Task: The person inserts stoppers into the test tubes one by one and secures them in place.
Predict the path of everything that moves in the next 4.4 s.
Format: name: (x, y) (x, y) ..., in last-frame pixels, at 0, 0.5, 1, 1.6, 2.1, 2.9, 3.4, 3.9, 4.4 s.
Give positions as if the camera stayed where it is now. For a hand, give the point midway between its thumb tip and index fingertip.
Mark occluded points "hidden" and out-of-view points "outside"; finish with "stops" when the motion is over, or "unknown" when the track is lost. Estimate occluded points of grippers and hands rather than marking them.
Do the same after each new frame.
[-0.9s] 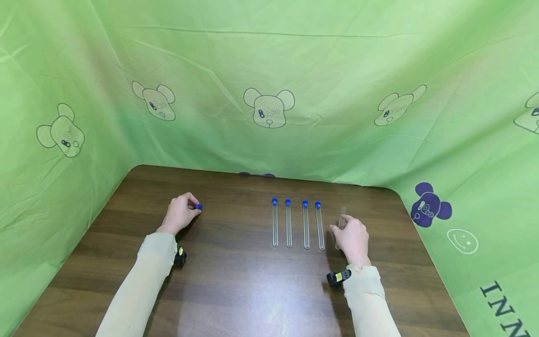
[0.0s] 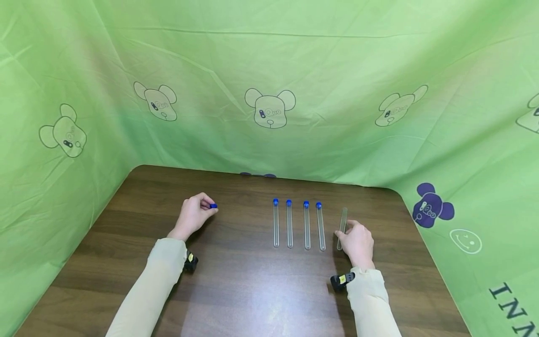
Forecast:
blue stopper: (213, 206) (223, 210) (228, 210) (230, 210) (234, 212) (235, 210) stops
clear test tube: (342, 229) (342, 230) (343, 226) (339, 218) (336, 214) (328, 213) (323, 214) (318, 212) (309, 215)
left hand: (230, 208) (240, 212) (246, 210) (248, 209) (252, 211) (253, 209) stops
right hand: (356, 226) (356, 228) (358, 226) (354, 218) (350, 214) (343, 214) (336, 213) (331, 212) (322, 216)

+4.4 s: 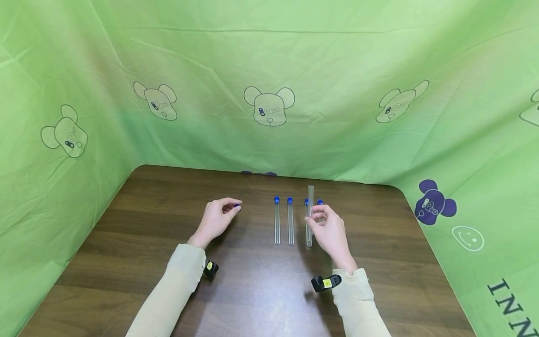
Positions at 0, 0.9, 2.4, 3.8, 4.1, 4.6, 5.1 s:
blue stopper: (237, 206) (242, 199) (251, 194) (256, 199) (258, 201) (259, 204) (260, 207)
clear test tube: (310, 213) (303, 218) (282, 229) (271, 234) stops
left hand: (255, 204) (260, 198) (269, 194) (273, 197) (273, 199) stops
right hand: (323, 214) (315, 219) (295, 230) (283, 236) stops

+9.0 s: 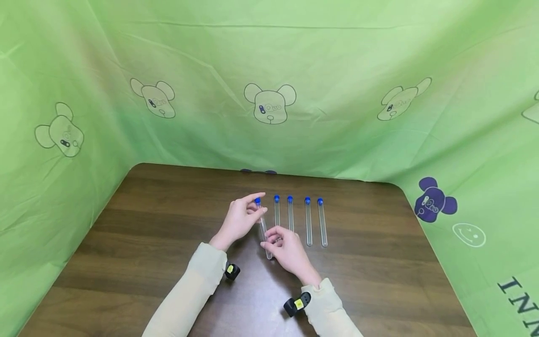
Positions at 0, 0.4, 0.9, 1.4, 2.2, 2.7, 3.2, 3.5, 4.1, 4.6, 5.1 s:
blue stopper: (258, 200) (259, 200) (259, 200) (261, 200) (264, 196) (266, 193) (266, 193) (267, 192) (267, 189) (268, 189) (285, 185)
clear test tube: (264, 230) (266, 230) (266, 231) (267, 230) (268, 227) (271, 223) (271, 223) (270, 222) (272, 219) (275, 218) (288, 215)
left hand: (280, 201) (282, 201) (282, 200) (284, 201) (287, 198) (290, 194) (289, 195) (290, 194) (290, 190) (290, 191) (284, 190)
right hand: (278, 241) (279, 241) (279, 240) (280, 241) (280, 238) (283, 233) (284, 233) (283, 232) (285, 229) (288, 227) (300, 224)

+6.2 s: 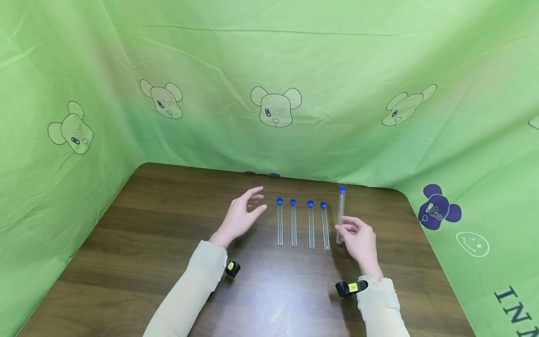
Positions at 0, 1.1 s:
blue stopper: (342, 190) (342, 207)
clear test tube: (340, 217) (346, 230)
right hand: (353, 221) (360, 233)

